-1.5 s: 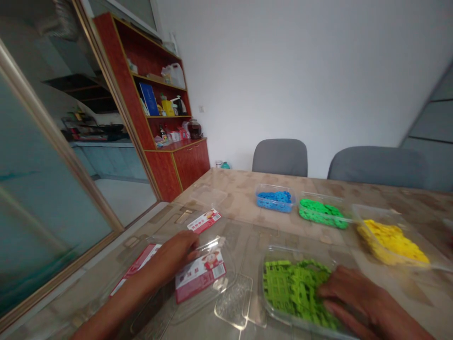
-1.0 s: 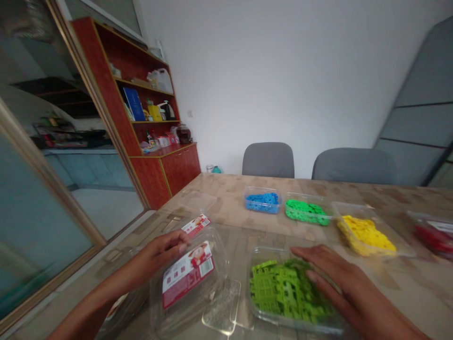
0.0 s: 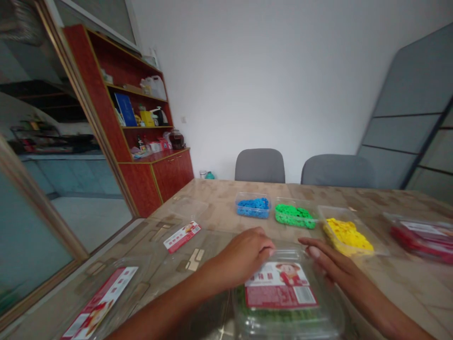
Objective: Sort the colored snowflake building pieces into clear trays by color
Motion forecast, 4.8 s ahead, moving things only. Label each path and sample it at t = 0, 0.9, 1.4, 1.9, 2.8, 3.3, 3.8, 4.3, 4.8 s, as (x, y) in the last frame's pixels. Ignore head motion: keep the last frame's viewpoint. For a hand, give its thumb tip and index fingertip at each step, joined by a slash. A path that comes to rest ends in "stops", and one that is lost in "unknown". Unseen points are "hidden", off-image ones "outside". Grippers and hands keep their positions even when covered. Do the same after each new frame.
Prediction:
clear tray of olive-green pieces: (283, 304) (278, 328) (282, 331) (294, 334) (287, 337) outside (288, 338) (277, 326) (416, 339)
clear lid with red and white label: (280, 285) (281, 319) (284, 321) (290, 320) (289, 323) (290, 325) (289, 323) (275, 319) (410, 323)
left hand: (271, 250)/(272, 264) (251, 278)/(241, 285) (253, 283)/(244, 289) (275, 339)/(281, 292) (273, 338)/(293, 307) outside/(288, 304) outside/(287, 302) (249, 318)/(267, 290) outside/(381, 287)
right hand: (308, 249)/(295, 243) (303, 274)/(293, 281) (300, 270)/(296, 286) (300, 271)/(296, 285) (316, 334)/(310, 272) outside/(298, 282) outside/(291, 286) (297, 320)/(271, 287) outside/(397, 293)

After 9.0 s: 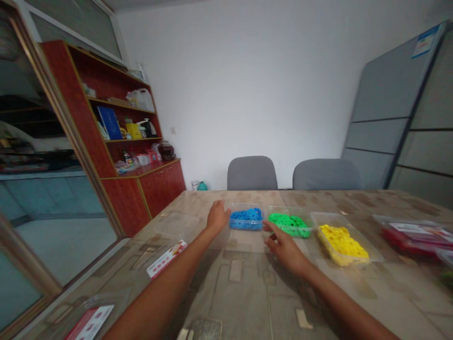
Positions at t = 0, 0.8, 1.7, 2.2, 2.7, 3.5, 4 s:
clear tray of blue pieces: (246, 219) (242, 251) outside stops
clear lid with pink and white label: (166, 259) (166, 259) (166, 259) (166, 259) (168, 261) (187, 269) (211, 304)
left hand: (230, 208)/(227, 202) (216, 244)/(223, 225) outside/(241, 323) (182, 287)/(191, 260) (162, 272)/(164, 248) (168, 252)/(175, 237) (186, 276)/(195, 260)
right hand: (268, 240)/(260, 222) (268, 234)/(262, 227) (290, 330)/(275, 324) unknown

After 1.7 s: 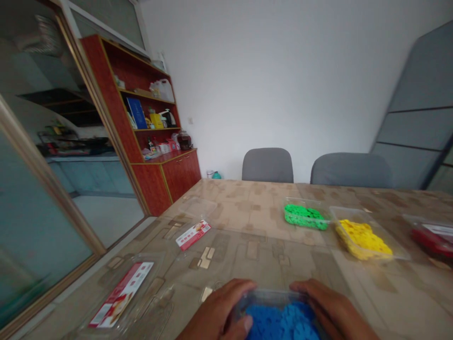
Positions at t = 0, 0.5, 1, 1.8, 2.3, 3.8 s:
clear tray of blue pieces: (277, 321) (277, 322) (277, 322) (277, 322) (277, 322) outside
clear lid with pink and white label: (193, 234) (193, 234) (192, 235) (212, 241) (236, 268) (285, 338)
left hand: (247, 326)/(259, 290) (206, 256)/(213, 236) (188, 243)/(189, 224) (196, 225)/(200, 214) (215, 244)/(220, 234) (252, 288)/(246, 295)

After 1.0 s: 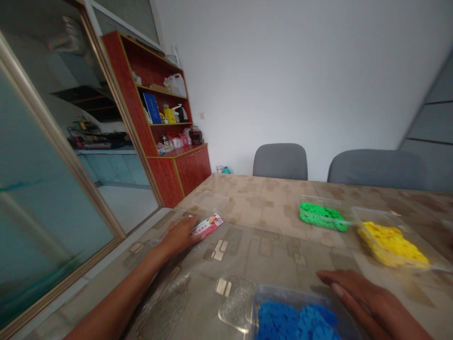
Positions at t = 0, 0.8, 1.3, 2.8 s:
clear tray of blue pieces: (296, 320) (296, 320) (296, 320) outside
clear lid with pink and white label: (205, 228) (227, 235) (254, 263) (305, 338)
left hand: (201, 235)/(202, 217) (212, 218)/(215, 208) (233, 237)/(236, 228) (269, 284)/(261, 290)

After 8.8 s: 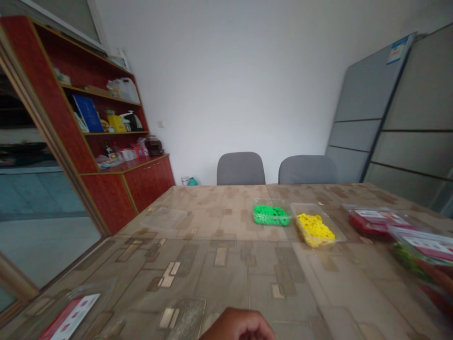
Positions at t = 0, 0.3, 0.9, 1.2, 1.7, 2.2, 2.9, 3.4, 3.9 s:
clear tray of bright green pieces: (272, 214) (272, 214) (273, 214) (272, 215) (253, 242) (233, 336) (234, 332) stops
plain clear lid: (164, 219) (164, 219) (164, 219) (164, 219) (164, 219) (164, 219) (164, 219) (168, 226) (170, 231)

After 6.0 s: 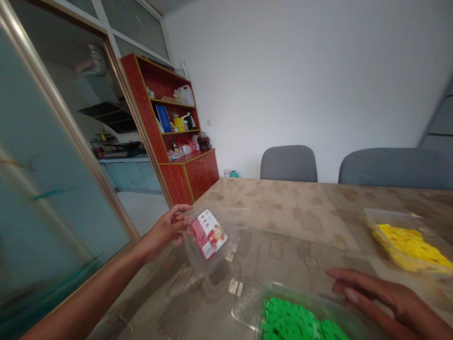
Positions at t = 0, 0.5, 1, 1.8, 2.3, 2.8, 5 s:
clear tray of bright green pieces: (303, 320) (303, 320) outside outside outside outside outside
clear lid with red and white label: (209, 234) (305, 291) (310, 337) outside outside outside (321, 336)
left hand: (192, 220)/(191, 211) (265, 295)/(257, 256) (266, 284)/(265, 280) (272, 292)/(267, 291) (271, 297)/(268, 288) (277, 276)/(273, 289) outside/(290, 295)

